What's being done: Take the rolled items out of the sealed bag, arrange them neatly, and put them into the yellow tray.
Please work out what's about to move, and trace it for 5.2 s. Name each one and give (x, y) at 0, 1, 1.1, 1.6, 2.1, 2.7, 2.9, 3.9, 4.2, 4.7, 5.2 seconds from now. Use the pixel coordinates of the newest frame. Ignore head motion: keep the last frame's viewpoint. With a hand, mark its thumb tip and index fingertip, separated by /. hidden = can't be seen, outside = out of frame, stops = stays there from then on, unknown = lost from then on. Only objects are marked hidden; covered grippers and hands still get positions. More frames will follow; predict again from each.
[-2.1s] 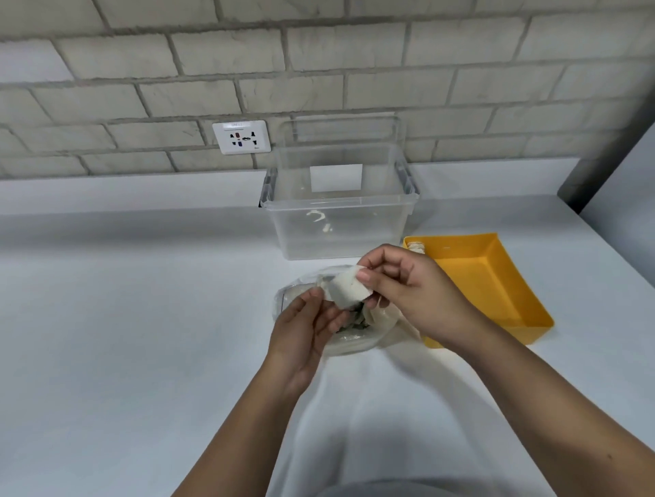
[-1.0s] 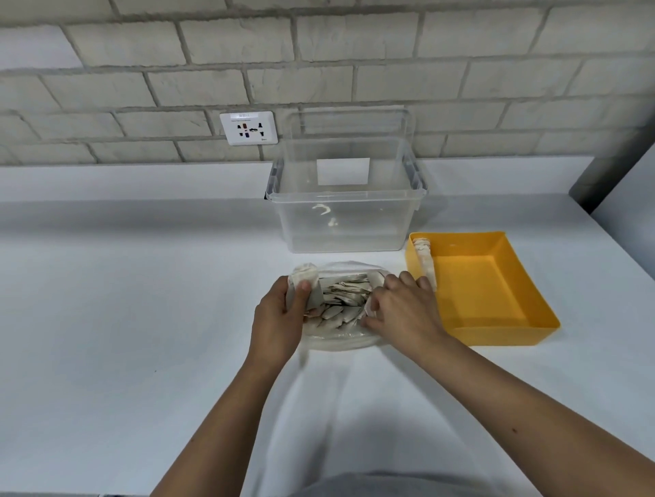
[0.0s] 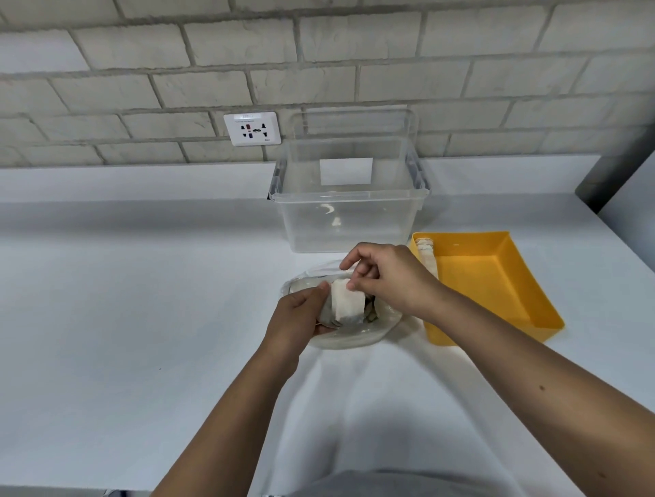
bunch of white tea bags: (326, 305) (309, 304) (313, 302) (314, 303) (299, 292) (350, 294) (385, 300) (402, 283) (401, 282) (410, 277) (414, 286)
white tea bag: hidden (351, 302) (349, 286) (323, 306) hidden hidden hidden hidden hidden hidden hidden
left hand: (326, 286)/(344, 296) (300, 295)/(308, 297) (303, 295)/(313, 298) (316, 295)/(321, 300) (294, 287)/(298, 284) (345, 284)/(356, 284) (376, 290)/(387, 285) (395, 273)/(403, 269) (394, 273)/(402, 271) (404, 267)/(414, 274) (421, 282)/(421, 278)
right hand: (350, 284)/(344, 270) (356, 296)/(362, 297) (359, 282)/(367, 284) (329, 312)/(327, 304) (330, 315)/(332, 312) (365, 291)/(365, 292) (392, 286)/(390, 261) (443, 277)/(445, 279) (435, 265)/(436, 268) (420, 282)/(422, 261) (431, 275)/(431, 277)

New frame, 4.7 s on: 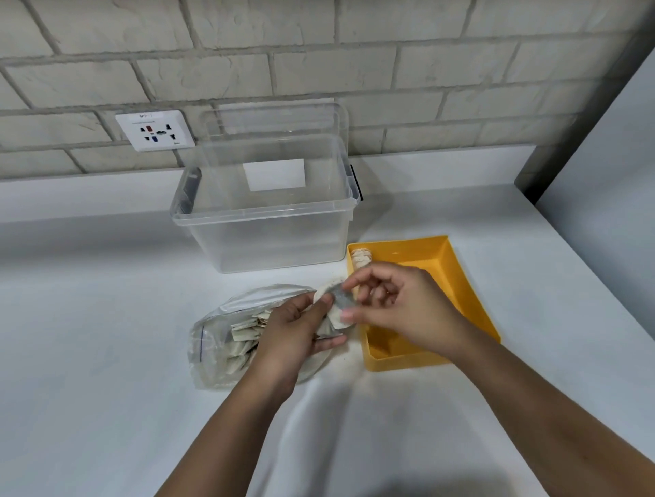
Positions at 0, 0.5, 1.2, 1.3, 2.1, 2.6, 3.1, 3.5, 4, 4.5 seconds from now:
bunch of white tea bags: (337, 305) (338, 318) (333, 311) (323, 306) (329, 310) (316, 306) (323, 313) (328, 315) (319, 312) (325, 316)
white tea bag: hidden (352, 310) (369, 291) (383, 295) (371, 309) (371, 309) hidden hidden hidden hidden
white tea bag: hidden hidden hidden hidden hidden (383, 287) (371, 309) (374, 313) (374, 313) hidden
white tea bag: hidden hidden hidden hidden hidden hidden hidden hidden (381, 280) (372, 315)
left hand: (329, 295)/(342, 300) (345, 313)/(348, 306) (333, 313)/(336, 301) (322, 310)/(324, 298) (326, 313)/(330, 301) (319, 305)/(322, 301) (323, 310)/(328, 308) (330, 309)/(330, 311) (323, 298)/(325, 302) (320, 308)/(325, 309)
right hand: (341, 318)/(344, 291) (356, 305)/(355, 308) (376, 278)/(380, 276) (389, 280)/(392, 279) (363, 271)/(368, 269) (386, 278)/(393, 277) (373, 300)/(379, 298) (366, 281)/(373, 277) (388, 273)/(393, 275) (375, 305)/(380, 305)

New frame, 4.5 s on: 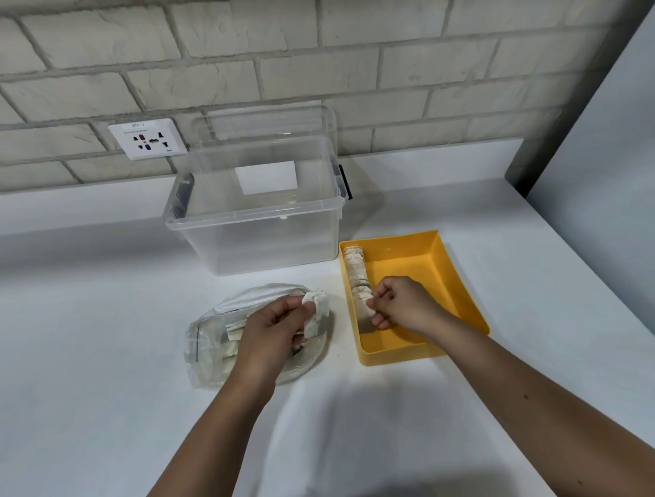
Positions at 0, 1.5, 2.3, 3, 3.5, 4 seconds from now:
white tea bag: hidden (369, 324) (361, 330) (350, 337) stops
bunch of white tea bags: hidden hidden hidden (250, 327) (223, 336) (192, 329)
left hand: (311, 305)/(316, 305) (356, 324)/(350, 314) (246, 344)/(257, 340) (229, 322)/(242, 352) (225, 333)/(235, 359) (178, 331)/(203, 331)
right hand: (367, 301)/(371, 301) (368, 314)/(374, 309) (283, 338)/(278, 335) (257, 327)/(263, 324) (232, 360)/(233, 344) (249, 360)/(248, 352)

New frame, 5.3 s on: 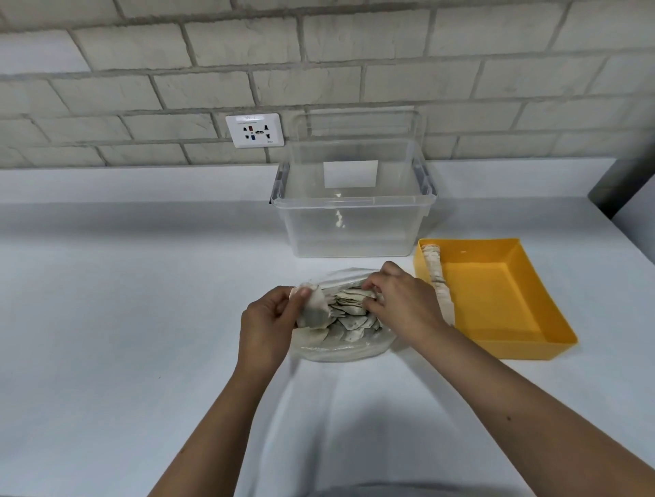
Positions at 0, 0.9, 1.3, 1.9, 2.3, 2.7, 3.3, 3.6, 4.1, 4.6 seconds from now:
bunch of white tea bags: (312, 307) (327, 316) (328, 303) (327, 304) (313, 296) (319, 299) (381, 300) (382, 303) (403, 283) (407, 300)
white tea bag: hidden hidden hidden hidden (347, 296) (366, 293) (387, 292) hidden hidden hidden
white tea bag: hidden hidden hidden hidden hidden hidden hidden hidden (457, 277) (448, 324)
left hand: (304, 286)/(307, 306) (315, 297)/(326, 307) (307, 294)/(327, 301) (313, 296)/(324, 306) (297, 287)/(309, 296) (302, 291)/(312, 304) (362, 288)/(375, 298) (368, 290)/(377, 295) (394, 269)/(399, 279) (397, 286)/(408, 287)
right hand: (362, 296)/(362, 282) (353, 281)/(354, 289) (345, 304)/(343, 310) (345, 303)/(348, 305) (349, 295)/(348, 289) (373, 288)/(380, 295) (396, 287)/(394, 284) (389, 291)/(383, 274) (459, 268)/(464, 266) (447, 316)/(454, 311)

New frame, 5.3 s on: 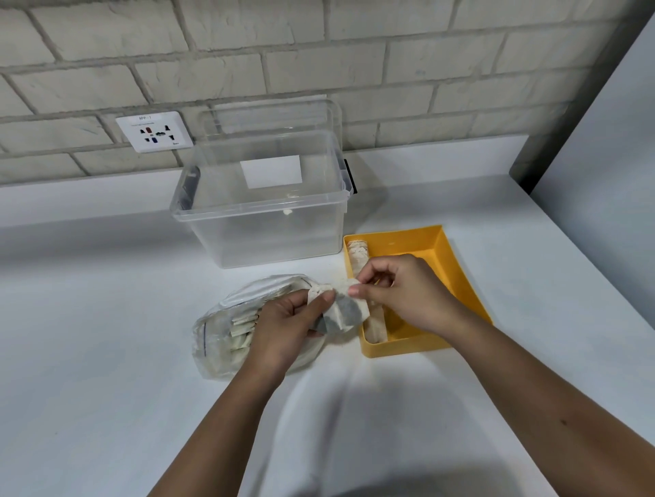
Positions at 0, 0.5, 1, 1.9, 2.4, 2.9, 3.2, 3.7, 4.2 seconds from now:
bunch of white tea bags: (333, 310) (321, 311) (331, 306) (336, 290) (343, 294) (338, 287) (332, 283) (326, 285) (334, 285)
white tea bag: (353, 303) (376, 327) stops
white tea bag: hidden hidden hidden (386, 260) (379, 256) (376, 244) stops
white tea bag: hidden hidden hidden hidden hidden hidden (369, 269) (382, 262) (377, 260)
left hand: (329, 293)/(331, 308) (313, 297)/(324, 301) (326, 290)/(334, 293) (330, 283)/(334, 299) (337, 285)/(343, 285) (334, 280)/(334, 284) stops
right hand: (346, 290)/(357, 289) (377, 326)/(380, 319) (352, 287)/(359, 288) (397, 251)/(396, 255) (390, 246)/(391, 248) (355, 261)/(362, 268) (376, 267)/(382, 267) (387, 258)/(392, 259) (372, 253)/(376, 249)

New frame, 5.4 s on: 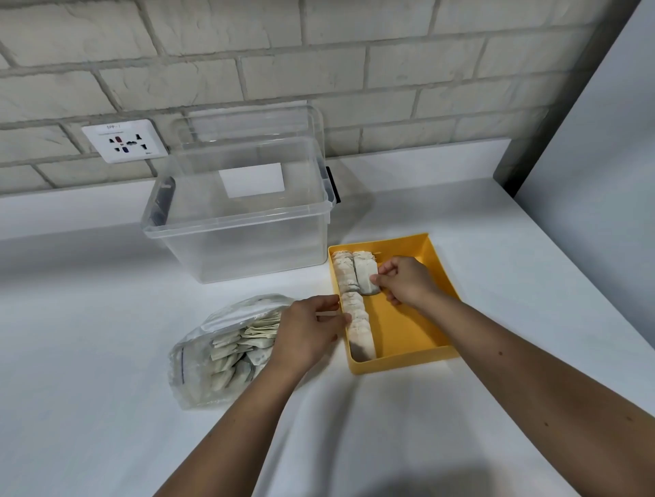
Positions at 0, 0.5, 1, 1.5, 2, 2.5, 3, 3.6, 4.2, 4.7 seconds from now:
bunch of white tea bags: hidden hidden hidden (230, 344) (201, 353) (215, 355) (228, 350) (203, 350) (226, 343) (219, 347)
white tea bag: hidden hidden hidden hidden (254, 342) (241, 338) (233, 350) hidden hidden hidden
white tea bag: hidden hidden hidden hidden hidden hidden hidden (256, 335) (230, 340) (231, 348)
left hand: (346, 314)/(340, 297) (234, 307)/(239, 298) (243, 373)/(251, 356) (228, 352)/(227, 360) (194, 345)/(205, 341) (203, 337)/(215, 336) (212, 335)/(226, 343) (191, 342)/(202, 353) (206, 339)/(227, 335) (208, 339)/(223, 341)
right hand: (372, 276)/(379, 275) (330, 289)/(333, 280) (265, 359)/(257, 349) (253, 323)/(252, 324) (251, 341)/(254, 334) (244, 339)/(245, 337) (236, 353)/(244, 351) (254, 340)/(253, 327) (231, 339)/(236, 339) (233, 335)/(241, 331)

